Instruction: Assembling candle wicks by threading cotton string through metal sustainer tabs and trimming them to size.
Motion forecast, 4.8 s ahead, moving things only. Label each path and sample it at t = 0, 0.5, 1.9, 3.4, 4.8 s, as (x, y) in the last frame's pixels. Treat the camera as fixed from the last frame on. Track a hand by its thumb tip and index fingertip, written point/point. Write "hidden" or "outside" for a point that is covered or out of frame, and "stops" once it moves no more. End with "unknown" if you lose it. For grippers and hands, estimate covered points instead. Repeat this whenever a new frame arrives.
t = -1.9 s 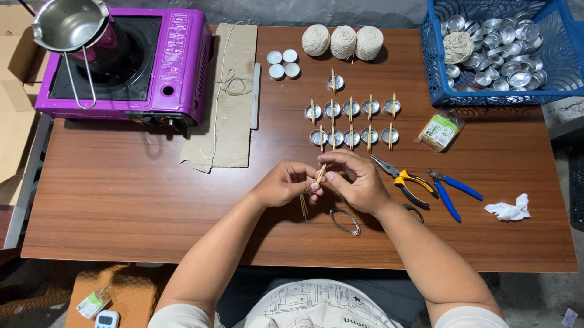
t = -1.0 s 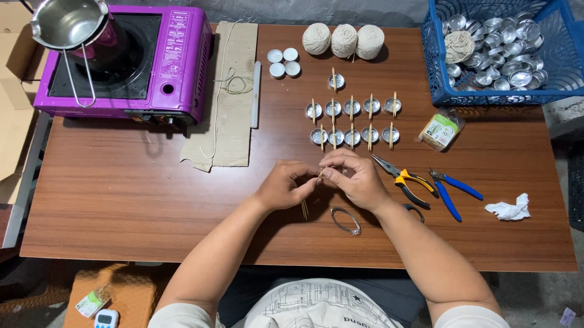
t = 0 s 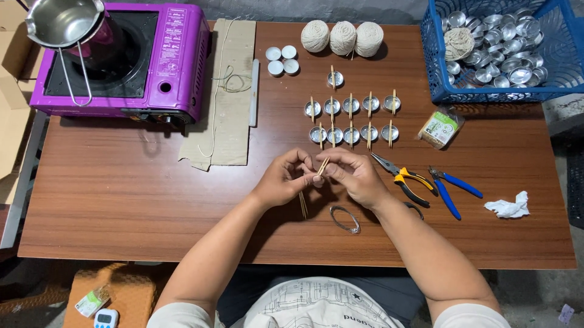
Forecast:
left hand: (319, 177)/(311, 166) (321, 181)/(316, 170) (321, 181)/(324, 182) stops
right hand: (325, 165)/(317, 160) (320, 170)/(317, 171) (327, 174)/(328, 175) (328, 165)/(324, 169) (337, 159)/(326, 144)

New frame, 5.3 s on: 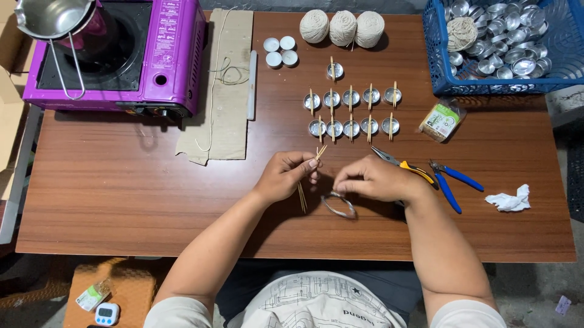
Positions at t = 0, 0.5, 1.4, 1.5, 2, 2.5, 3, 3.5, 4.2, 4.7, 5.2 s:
pair of toothpicks clamping a short wick: (318, 157) (321, 159) (322, 169) (322, 170) (327, 173) (326, 171) (324, 169) (324, 170) (324, 171) (322, 171) (318, 171)
coil of thin metal wire: (339, 205) (333, 184) (328, 187) (329, 187) (330, 189) (333, 188) (337, 189) (337, 189) (336, 188) (328, 188) (317, 169)
left hand: (315, 161)/(323, 166) (320, 164)/(324, 173) (322, 175)/(327, 178) (324, 176)/(328, 181) (322, 178)/(328, 181) (323, 178)/(325, 182) (321, 175)/(322, 180) (321, 176)/(322, 181) (323, 177)/(321, 183) (318, 175)/(318, 182) (312, 172)/(313, 180)
right hand: (336, 189)/(335, 193) (331, 162)/(330, 158) (328, 170)/(319, 170) (328, 171)/(320, 170) (325, 178)/(321, 172) (324, 178)/(320, 169) (328, 172)/(320, 168) (328, 174)/(321, 163) (326, 173)/(322, 170) (319, 174)/(320, 172) (318, 171)/(318, 173)

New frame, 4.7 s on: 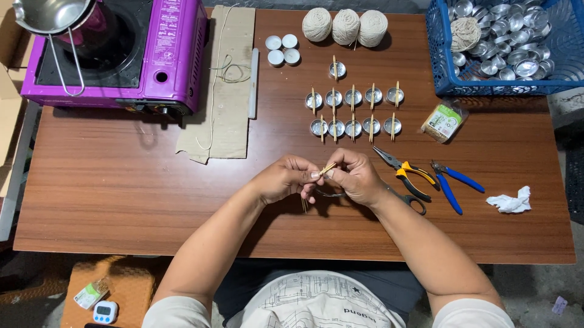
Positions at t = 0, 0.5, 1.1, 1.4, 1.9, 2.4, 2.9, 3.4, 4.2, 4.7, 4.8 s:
coil of thin metal wire: (330, 188) (320, 169) (325, 191) (330, 189) (328, 191) (326, 193) (328, 191) hidden hidden hidden hidden
left hand: (321, 175)/(320, 182) (315, 172)/(316, 180) (316, 171)/(318, 179) (318, 170)/(319, 177) (319, 173)/(319, 181) (313, 169)/(315, 176) (312, 167)/(314, 175) (314, 169)/(316, 176) (312, 161)/(311, 166) (315, 164)/(313, 163) (318, 167)/(315, 164)

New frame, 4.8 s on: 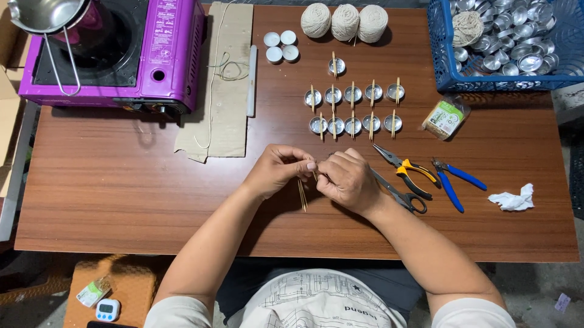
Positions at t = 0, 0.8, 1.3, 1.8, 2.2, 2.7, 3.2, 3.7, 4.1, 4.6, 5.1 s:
pair of toothpicks clamping a short wick: (315, 173) (326, 168) (323, 166) (322, 168) (319, 176) (316, 165) (325, 165) (332, 159) (328, 160) (322, 169) (328, 167)
coil of thin metal wire: hidden hidden hidden hidden (324, 186) hidden hidden hidden hidden (328, 190) (339, 182)
left hand: (317, 165)/(315, 163) (323, 178)/(322, 182) (323, 177)/(323, 181) (323, 178)/(321, 177) (310, 166)/(308, 163) (299, 155)/(309, 144) (325, 175)/(326, 171) (330, 177)/(328, 162) (327, 172)/(329, 164) (306, 159)/(313, 159) (323, 178)/(324, 174)
right hand: (319, 171)/(319, 174) (335, 157)/(335, 163) (328, 160)/(330, 167) (325, 165)/(327, 168) (322, 177)/(320, 179) (322, 174)/(323, 174) (328, 167)/(328, 167) (340, 155)/(340, 158) (333, 157)/(335, 158) (323, 167)/(323, 171) (340, 165)/(325, 160)

